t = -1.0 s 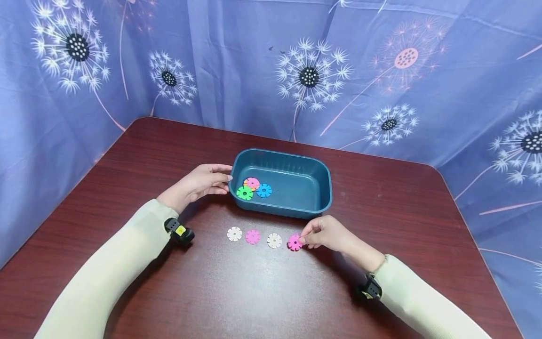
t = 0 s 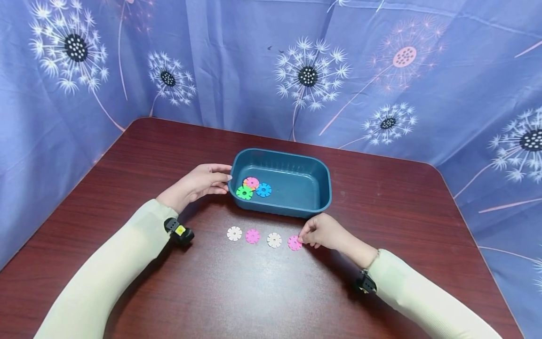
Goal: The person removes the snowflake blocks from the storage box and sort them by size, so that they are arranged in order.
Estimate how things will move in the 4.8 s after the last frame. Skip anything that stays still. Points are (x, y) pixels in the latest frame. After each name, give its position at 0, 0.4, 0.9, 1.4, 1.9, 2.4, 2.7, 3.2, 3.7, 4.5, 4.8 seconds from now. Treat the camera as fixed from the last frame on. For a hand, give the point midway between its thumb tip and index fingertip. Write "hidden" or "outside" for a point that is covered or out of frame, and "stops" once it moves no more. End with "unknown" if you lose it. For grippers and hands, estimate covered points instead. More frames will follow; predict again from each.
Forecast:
pink snowflake block: (252, 183) (252, 183) (252, 183) (252, 183) (252, 183) (252, 183) (252, 183) (252, 183) (252, 182) (271, 168) (287, 175)
right hand: (302, 240) (302, 240) (304, 235) (299, 186) (275, 164) (262, 172) (258, 175) (255, 180) (256, 182) (276, 165) (293, 172)

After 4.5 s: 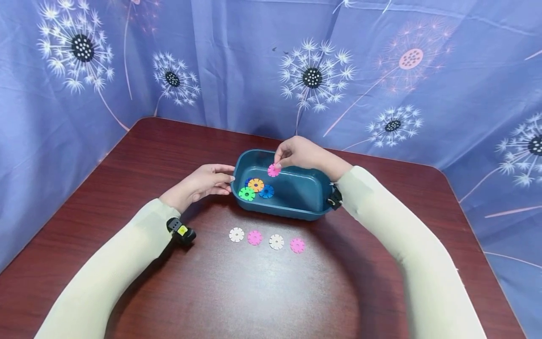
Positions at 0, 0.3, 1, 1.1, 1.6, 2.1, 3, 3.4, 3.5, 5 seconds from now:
pink snowflake block: (274, 169) (290, 176) (317, 211) (320, 216) (322, 233) (320, 245) stops
right hand: (279, 167) (296, 173) (324, 209) (327, 214) (328, 232) (327, 243) (325, 246) (325, 246) (325, 246) (319, 194)

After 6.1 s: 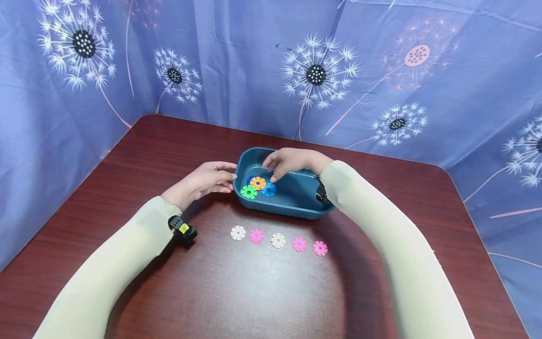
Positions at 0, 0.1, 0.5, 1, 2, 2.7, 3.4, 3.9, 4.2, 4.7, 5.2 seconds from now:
orange snowflake block: (258, 183) (258, 183) (258, 183) (259, 182) (282, 169) (331, 211) (346, 245) (345, 250) stops
right hand: (269, 174) (268, 175) (262, 179) (263, 182) (290, 165) (341, 209) (356, 245) (354, 249) (353, 249) (354, 248) (345, 193)

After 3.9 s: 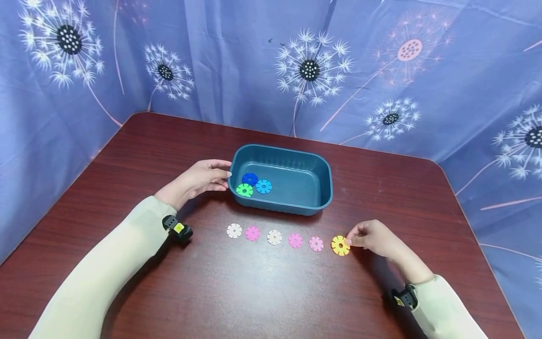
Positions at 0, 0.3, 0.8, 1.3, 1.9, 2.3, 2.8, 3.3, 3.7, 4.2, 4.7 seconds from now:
light blue snowflake block: (263, 186) (263, 186) (263, 186) (263, 186) (263, 186) (263, 186) (263, 186) (263, 187) (264, 188) (264, 173) (318, 175)
right hand: (350, 244) (349, 245) (349, 244) (340, 189) (292, 163) (274, 164) (267, 177) (267, 185) (268, 184) (270, 167) (326, 170)

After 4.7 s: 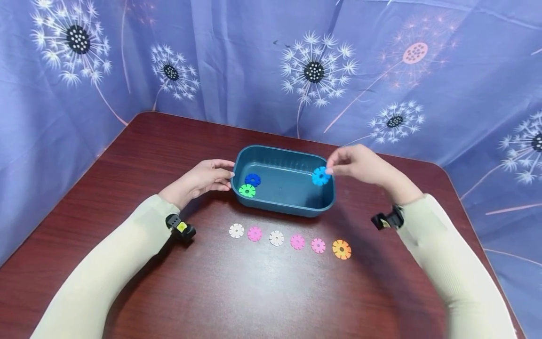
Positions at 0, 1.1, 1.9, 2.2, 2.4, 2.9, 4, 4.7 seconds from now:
light blue snowflake block: (321, 176) (369, 245) (369, 252) stops
right hand: (329, 172) (380, 245) (377, 248) (377, 247) (378, 241) (349, 181) (264, 167) (257, 179)

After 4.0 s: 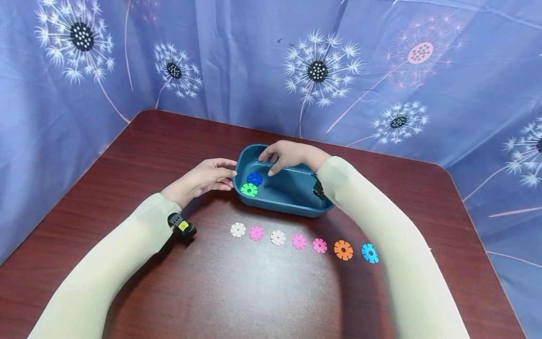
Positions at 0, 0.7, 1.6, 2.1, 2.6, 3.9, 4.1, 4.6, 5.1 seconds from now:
dark blue snowflake block: (255, 179) (255, 179) (286, 164) (361, 205) (405, 261) (397, 261) stops
right hand: (266, 166) (259, 178) (295, 159) (371, 203) (415, 259) (408, 216) (392, 192) (334, 157) (276, 164)

